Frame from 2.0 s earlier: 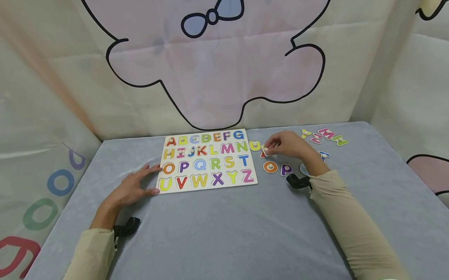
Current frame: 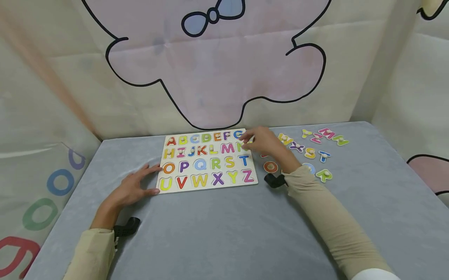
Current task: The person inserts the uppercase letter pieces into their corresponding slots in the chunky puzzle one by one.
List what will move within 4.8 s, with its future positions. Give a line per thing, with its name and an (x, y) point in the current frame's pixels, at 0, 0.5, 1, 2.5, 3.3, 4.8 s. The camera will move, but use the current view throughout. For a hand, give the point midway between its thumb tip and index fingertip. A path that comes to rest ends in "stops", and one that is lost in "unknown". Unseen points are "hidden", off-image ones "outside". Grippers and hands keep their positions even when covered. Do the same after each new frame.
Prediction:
pink letter M piece: (326, 133) (326, 133) (325, 132) (285, 157) (256, 149) (227, 148)
right hand: (245, 144) (321, 130) (335, 133) (290, 157) (260, 150) (255, 136)

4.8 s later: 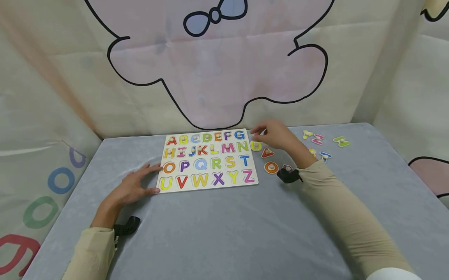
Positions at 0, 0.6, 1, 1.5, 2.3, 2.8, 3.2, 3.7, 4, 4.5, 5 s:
green letter N piece: (341, 142) (341, 142) (341, 142) (338, 138) (286, 147) (280, 153) (278, 152) (253, 147) (242, 148) stops
right hand: (256, 137) (329, 128) (346, 138) (347, 138) (292, 148) (286, 154) (284, 153) (259, 147) (248, 149) (248, 146) (275, 168)

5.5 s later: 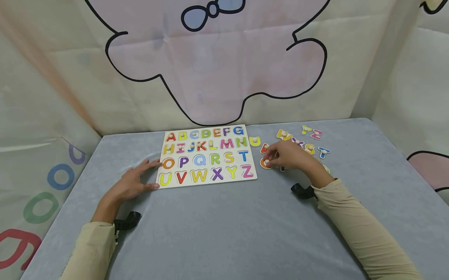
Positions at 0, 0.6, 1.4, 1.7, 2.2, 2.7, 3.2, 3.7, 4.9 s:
orange letter O piece: (266, 163) (232, 158) (176, 163) (168, 163) stops
purple letter P piece: (283, 168) (283, 168) (283, 168) (283, 168) (283, 168) (283, 168) (285, 164) (275, 165) (186, 162)
right hand: (270, 164) (235, 159) (178, 164) (170, 163) (178, 152) (252, 157) (289, 167) (281, 166) (190, 161)

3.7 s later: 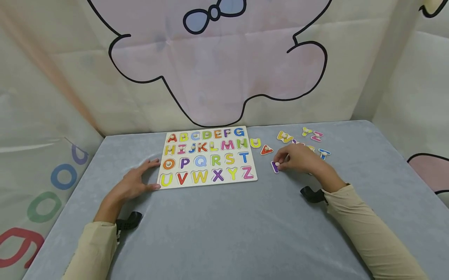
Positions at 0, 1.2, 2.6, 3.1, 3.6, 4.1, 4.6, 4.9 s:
purple letter P piece: (276, 166) (187, 163) stops
light blue letter Q piece: (306, 167) (306, 167) (306, 167) (304, 165) (292, 164) (228, 162) (201, 161) (201, 160)
right hand: (281, 167) (191, 162) (301, 162) (308, 167) (294, 165) (230, 161) (202, 161) (202, 162)

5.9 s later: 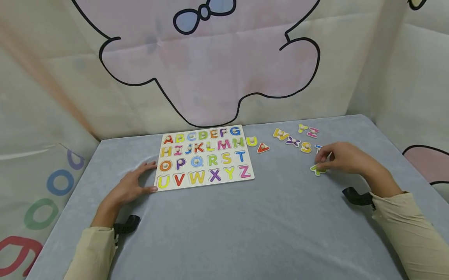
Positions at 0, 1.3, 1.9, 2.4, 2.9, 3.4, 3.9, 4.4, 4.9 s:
green letter R piece: (318, 169) (266, 159) (213, 160) stops
yellow letter S piece: (305, 147) (305, 147) (305, 147) (305, 147) (305, 147) (300, 146) (248, 153) (226, 158) (226, 158)
right hand: (320, 167) (270, 160) (214, 160) (230, 154) (305, 143) (304, 146) (251, 153) (228, 160) (287, 144)

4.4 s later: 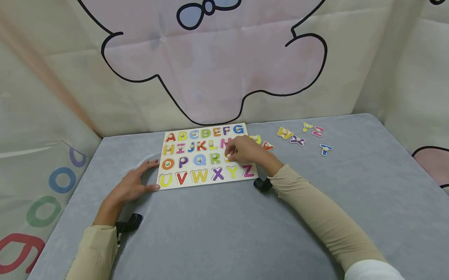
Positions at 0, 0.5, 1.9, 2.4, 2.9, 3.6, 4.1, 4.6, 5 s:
blue letter T piece: (326, 149) hidden (244, 155) stops
yellow letter U piece: (256, 139) (256, 139) hidden hidden (254, 141) (236, 143) (187, 167) (165, 180) (166, 180)
right hand: (231, 159) (292, 143) (249, 154) (248, 149) (259, 141) (239, 142) (188, 168) (165, 181) (178, 171)

